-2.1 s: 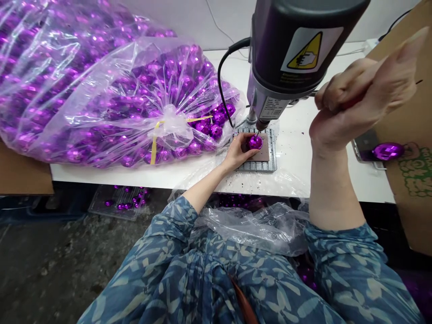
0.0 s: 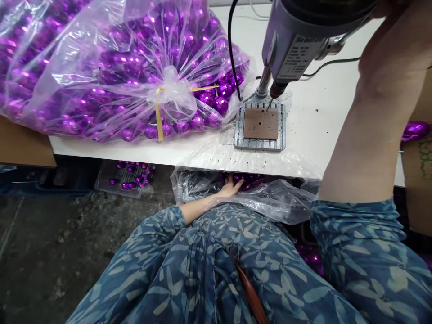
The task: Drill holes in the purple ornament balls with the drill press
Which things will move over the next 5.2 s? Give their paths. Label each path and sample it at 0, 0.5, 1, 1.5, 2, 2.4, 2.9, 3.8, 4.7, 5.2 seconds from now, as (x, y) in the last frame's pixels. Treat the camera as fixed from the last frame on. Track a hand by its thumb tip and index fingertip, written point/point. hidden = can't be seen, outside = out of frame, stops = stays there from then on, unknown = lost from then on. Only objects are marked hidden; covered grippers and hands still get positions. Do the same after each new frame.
purple ornament ball: hidden hidden (222, 87) (219, 96) (216, 118) (217, 114) (218, 112) (250, 108) (261, 117) (265, 119)
drill press feed lever: hidden hidden (385, 0) outside (387, 8) (372, 23) (388, 7) (393, 13) (384, 15) (387, 16)
left hand: (248, 182)/(246, 175) (233, 118)/(237, 122) (234, 93)/(228, 74) (204, 77)/(219, 84) (192, 123)/(175, 123) (223, 122)/(222, 104) (215, 106)/(209, 100) (253, 107)/(250, 96) (262, 124)/(263, 107) (270, 125)/(266, 111)

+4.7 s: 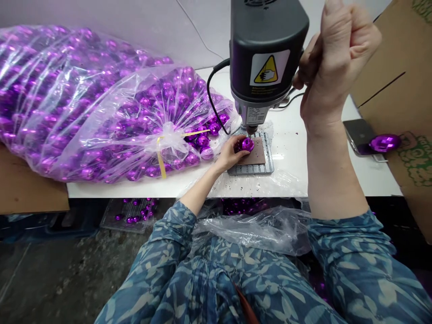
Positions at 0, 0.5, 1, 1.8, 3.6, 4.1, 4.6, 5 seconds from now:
purple ornament ball: (247, 145) (250, 146) (250, 146) (250, 146) (246, 209) hidden hidden hidden
purple ornament ball: hidden hidden hidden hidden hidden hidden (206, 128) (215, 141)
drill press feed lever: (294, 93) (296, 94) (288, 95) (286, 102) (297, 89) (292, 88) stops
left hand: (248, 151)/(247, 137) (255, 152)/(250, 140) (256, 152)/(247, 141) (255, 153)/(248, 142) (249, 224)/(252, 215) (210, 136)/(209, 130) (206, 127)/(205, 118) (205, 134)/(206, 128)
right hand: (356, 0)/(329, 49) (358, 2)/(332, 49) (347, 22)/(327, 61) (325, 82)/(326, 112) outside/(323, 48) outside/(329, 59) outside/(327, 61) outside/(319, 62)

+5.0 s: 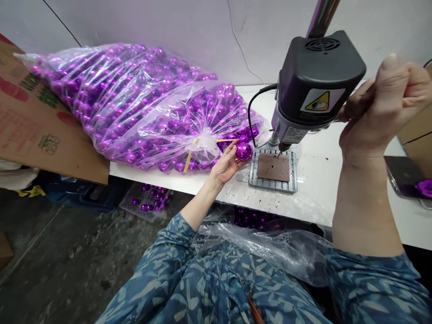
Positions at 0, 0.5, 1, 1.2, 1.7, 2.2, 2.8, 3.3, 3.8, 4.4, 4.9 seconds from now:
purple ornament ball: (244, 152) (254, 161) (266, 158) (268, 158) (276, 163) (275, 164) (275, 163) (275, 163) (274, 164) (265, 223) hidden
drill press feed lever: (336, 119) (335, 123) (338, 125) (338, 125) (338, 124) (336, 122) (328, 130) (327, 133) (326, 133) (337, 122) (340, 120)
left hand: (236, 144)/(237, 139) (251, 157)/(249, 153) (271, 160)/(261, 153) (270, 160)/(262, 154) (279, 172)/(274, 158) (280, 173)/(274, 159) (278, 173)/(273, 158) (278, 173)/(274, 158) (279, 172)/(272, 158) (269, 238)/(272, 219) (232, 155)/(235, 150)
right hand: (395, 50)/(367, 101) (403, 59)/(377, 98) (398, 65)/(371, 98) (394, 65)/(374, 97) (396, 66)/(378, 96) (387, 72)/(381, 103) (367, 122)/(354, 147) (350, 148)/(345, 157) (349, 143)/(341, 157) (376, 41)/(374, 97) (380, 45)/(369, 96)

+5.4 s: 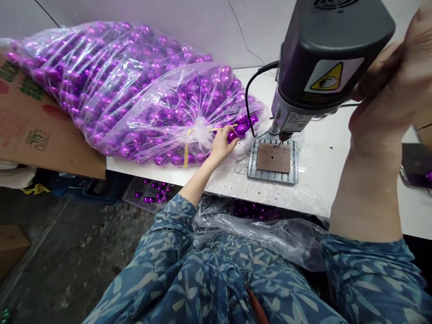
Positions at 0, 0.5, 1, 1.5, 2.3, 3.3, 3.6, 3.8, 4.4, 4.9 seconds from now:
purple ornament ball: (232, 137) (245, 136) (266, 145) (274, 153) (275, 153) (275, 154) (275, 155) (275, 154) (255, 217) hidden
drill press feed lever: (348, 103) (349, 103) (349, 107) (350, 107) (341, 110) (335, 118) (333, 120) (342, 108) (349, 98) (350, 100)
left hand: (235, 140)/(236, 132) (239, 129)/(243, 126) (269, 148)/(265, 137) (274, 161)/(274, 144) (279, 161)/(274, 148) (280, 161)/(274, 148) (281, 161)/(274, 148) (281, 161)/(273, 148) (257, 233)/(267, 230) (244, 133)/(251, 130)
right hand: outside/(399, 64) outside/(398, 60) outside/(415, 61) outside/(414, 59) (428, 71)/(377, 105) (357, 138)/(344, 147) (346, 141)/(337, 151) (420, 53)/(377, 108) (427, 17)/(396, 73) outside/(394, 76)

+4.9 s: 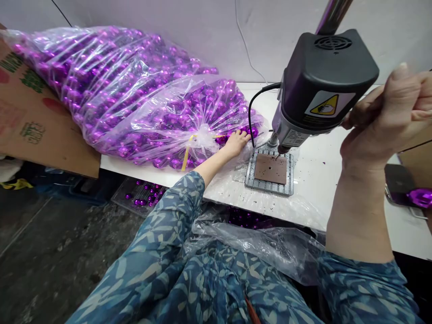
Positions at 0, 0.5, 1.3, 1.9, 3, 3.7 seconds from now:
purple ornament ball: (244, 131) (242, 152) (266, 158) (271, 163) stops
drill press feed lever: (343, 123) (343, 123) (341, 130) (340, 129) (330, 136) (327, 139)
left hand: (243, 142)/(250, 140) (237, 148)/(242, 147) (269, 160)/(264, 153) (273, 172)/(271, 158) (275, 174)/(271, 159) (277, 173)/(270, 159)
right hand: (412, 58)/(379, 107) (416, 64)/(382, 108) (424, 79)/(387, 105) (410, 73)/(385, 106) (368, 141)/(353, 157) (344, 161)/(331, 168)

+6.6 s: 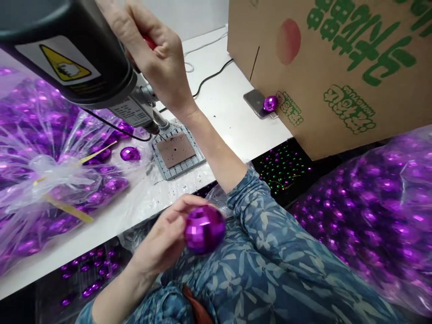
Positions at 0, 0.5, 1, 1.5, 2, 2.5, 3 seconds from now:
purple ornament ball: (130, 154) (130, 154) (131, 144) (136, 150) (154, 145) (163, 140) (174, 139)
drill press feed lever: hidden (131, 72) (134, 75) (121, 73) (125, 77) (125, 73) (128, 73)
left hand: (191, 206)/(208, 202) (238, 177)/(251, 175) (139, 149)/(129, 138) (118, 143)/(128, 140) (149, 143)/(148, 138) (164, 140)/(159, 134) (180, 145)/(170, 134)

